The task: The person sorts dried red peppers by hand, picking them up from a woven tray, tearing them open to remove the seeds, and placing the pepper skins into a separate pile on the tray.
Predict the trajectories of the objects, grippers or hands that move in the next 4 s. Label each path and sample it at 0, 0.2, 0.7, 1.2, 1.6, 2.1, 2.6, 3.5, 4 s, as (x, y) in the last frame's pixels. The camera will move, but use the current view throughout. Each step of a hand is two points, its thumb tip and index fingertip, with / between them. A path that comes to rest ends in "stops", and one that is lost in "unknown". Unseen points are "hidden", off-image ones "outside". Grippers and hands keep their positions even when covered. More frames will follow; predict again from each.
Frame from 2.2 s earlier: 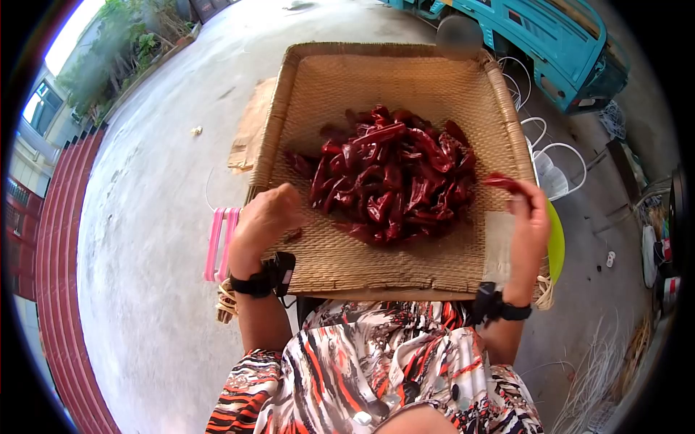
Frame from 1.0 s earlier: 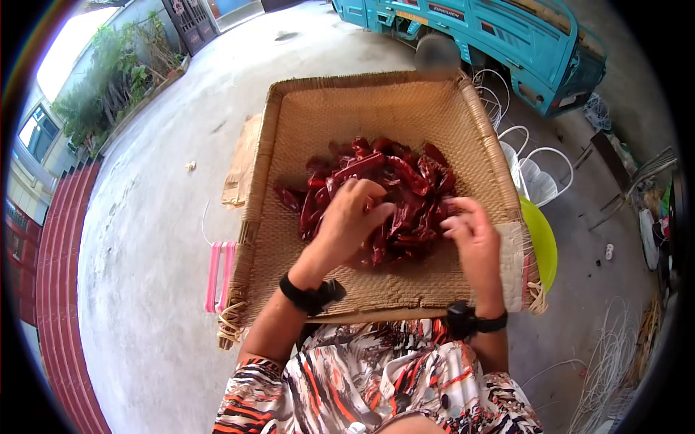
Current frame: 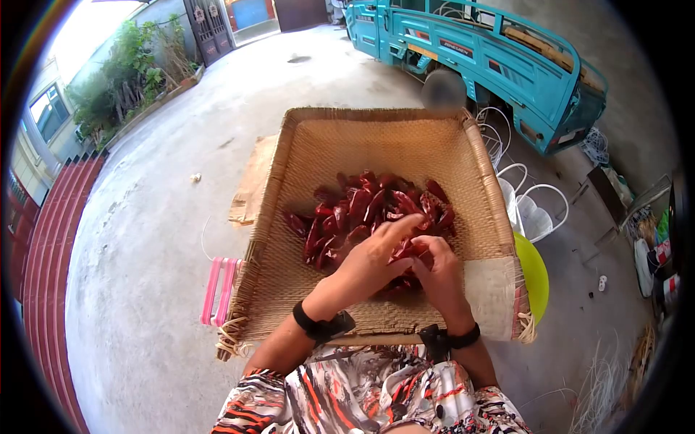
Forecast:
long dried red pepper: (410, 247) (432, 243) (435, 249) hidden hidden hidden hidden hidden hidden
dried red pepper: (405, 203) (405, 203) (405, 203) (405, 203) (404, 203) (410, 231) (535, 236) hidden hidden
left hand: (410, 258)/(414, 233) (405, 258)/(400, 253) (403, 263)/(399, 260) (383, 225)/(385, 226) (391, 246)/(391, 240) (393, 241)/(392, 247) (393, 247)/(398, 251) (401, 254)/(395, 259) (394, 245)/(397, 253)
right hand: (413, 258)/(417, 238) (430, 247)/(429, 238) (440, 247)/(443, 234) (528, 248)/(539, 234) (408, 212)/(414, 197) (403, 230)/(405, 227) (535, 230)/(542, 227) (409, 260)/(408, 252) (435, 253)/(436, 244)

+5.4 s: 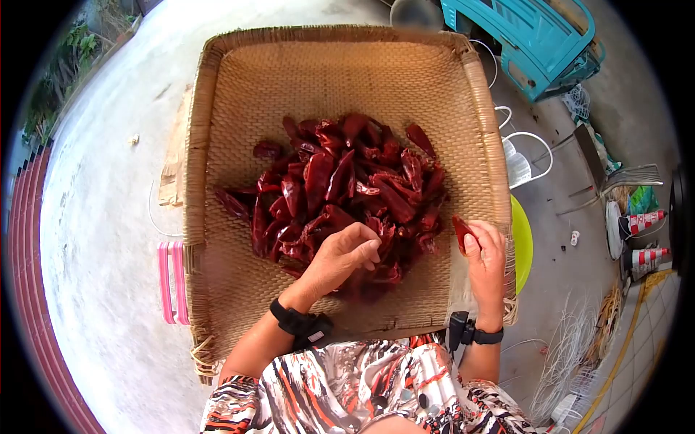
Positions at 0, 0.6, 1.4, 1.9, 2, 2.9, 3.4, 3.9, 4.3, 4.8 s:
dried red pepper: hidden hidden hidden (354, 208) (373, 200) (376, 219) (497, 199) hidden hidden hidden
left hand: (377, 243)/(378, 245) (387, 261)/(378, 262) (319, 212)/(336, 219) (320, 207)/(332, 213) (337, 213)/(340, 215) (350, 224)/(357, 232) (356, 227)/(357, 220) (364, 246)/(370, 218) (366, 236)/(363, 228) (357, 228)/(359, 223)
right hand: (468, 236)/(470, 227) (395, 237)/(395, 234) (499, 225)/(506, 214) (351, 223)/(359, 192) (373, 209)/(381, 193) (378, 226)/(379, 207) (508, 210)/(509, 199) (520, 225)/(537, 217) (422, 230)/(430, 208) (380, 243)/(380, 233)

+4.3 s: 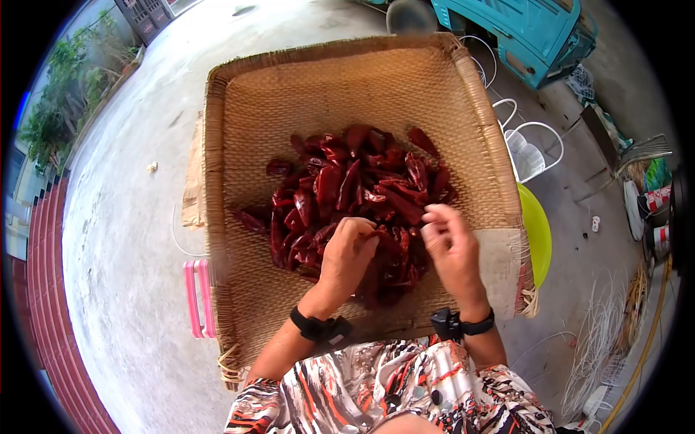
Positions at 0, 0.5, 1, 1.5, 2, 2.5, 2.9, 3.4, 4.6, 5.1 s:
dried red pepper: (386, 239) (382, 239) (504, 189) hidden hidden hidden hidden hidden hidden hidden
dried red pepper: (400, 204) (400, 204) (400, 204) (400, 204) (395, 206) (396, 228) (399, 238) (533, 220) hidden hidden
dried red pepper: hidden hidden hidden hidden hidden hidden hidden hidden (389, 244) (488, 196)
left hand: (374, 239)/(370, 233) (363, 232)/(366, 228) (375, 236)/(379, 230) (377, 239)/(382, 234) (378, 240)/(382, 234) (384, 243)/(388, 241) (391, 248)/(397, 241) (391, 249)/(394, 241) (380, 242)/(384, 248) (379, 238)/(386, 241)
right hand: (426, 229)/(431, 207) (388, 245)/(386, 235) (513, 203)/(516, 191) (524, 213)/(530, 203) (399, 219)/(399, 194) (397, 226)/(396, 223) (414, 221)/(411, 219) (547, 212)/(556, 204) (399, 248)/(399, 235) (500, 205)/(486, 202)

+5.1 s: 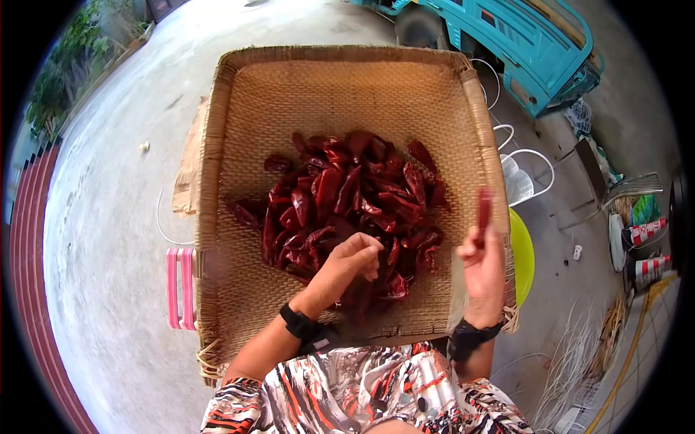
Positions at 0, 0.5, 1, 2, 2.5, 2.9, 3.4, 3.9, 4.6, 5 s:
dried red pepper: (415, 184) (415, 184) (416, 188) (440, 218) hidden hidden hidden hidden hidden hidden
dried red pepper: (422, 156) (422, 156) (422, 156) (422, 156) (422, 156) (423, 155) (419, 161) (382, 246) (484, 206) hidden
right hand: (494, 225)/(481, 221) (471, 215)/(466, 208) (416, 213)/(425, 193) (448, 238)/(450, 226) (480, 212)/(474, 209) (432, 174)/(437, 163) (428, 169)/(437, 164) (401, 259)/(407, 249) (484, 229)/(478, 221) (434, 221)/(433, 208)

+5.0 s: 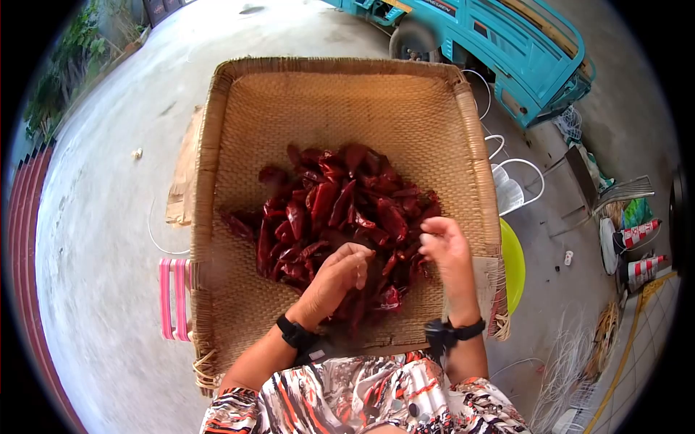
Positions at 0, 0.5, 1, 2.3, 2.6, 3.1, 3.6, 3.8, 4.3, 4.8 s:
dried red pepper: (427, 216) (403, 225) (391, 249) hidden hidden hidden hidden hidden hidden hidden
dried red pepper: hidden hidden hidden (442, 219) (417, 248) (390, 258) (485, 228) (531, 239) hidden hidden
dried red pepper: hidden hidden hidden hidden hidden hidden hidden hidden (414, 196) (394, 249)
left hand: (361, 252)/(370, 251) (365, 255)/(373, 252) (370, 258)/(373, 260) (371, 261)/(377, 260) (375, 260)/(379, 256) (369, 257)/(370, 260) (370, 259)/(379, 256) (371, 261)/(379, 258) (372, 263)/(380, 260) (377, 266)/(379, 265)
right hand: (427, 234)/(426, 221) (407, 223)/(411, 203) (406, 244)/(406, 236) (439, 226)/(442, 220) (428, 245)/(433, 234) (402, 256)/(405, 248) (496, 244)/(491, 235) (514, 238)/(504, 229) (405, 203)/(414, 179) (394, 253)/(395, 237)

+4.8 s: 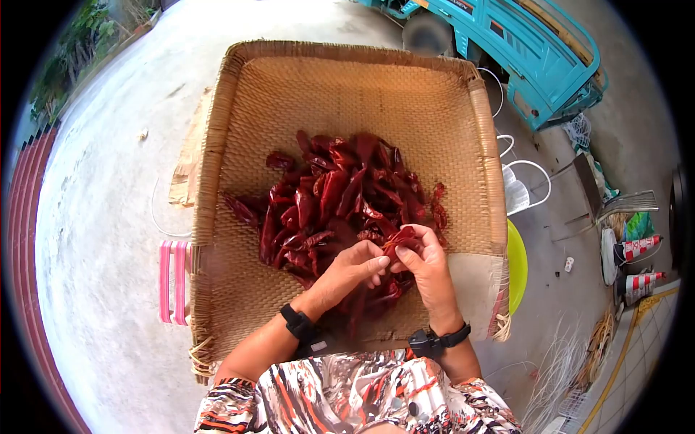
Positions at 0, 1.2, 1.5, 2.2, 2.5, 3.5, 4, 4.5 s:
dried red pepper: (402, 242) (395, 245) (392, 239) (384, 271) (473, 236) hidden hidden hidden
right hand: (402, 245)/(403, 230) (414, 250)/(415, 241) (398, 255)/(399, 249) (392, 274)/(393, 267) (477, 248)/(479, 243) (429, 261)/(427, 250) (475, 233)/(467, 230) (419, 228)/(424, 209)

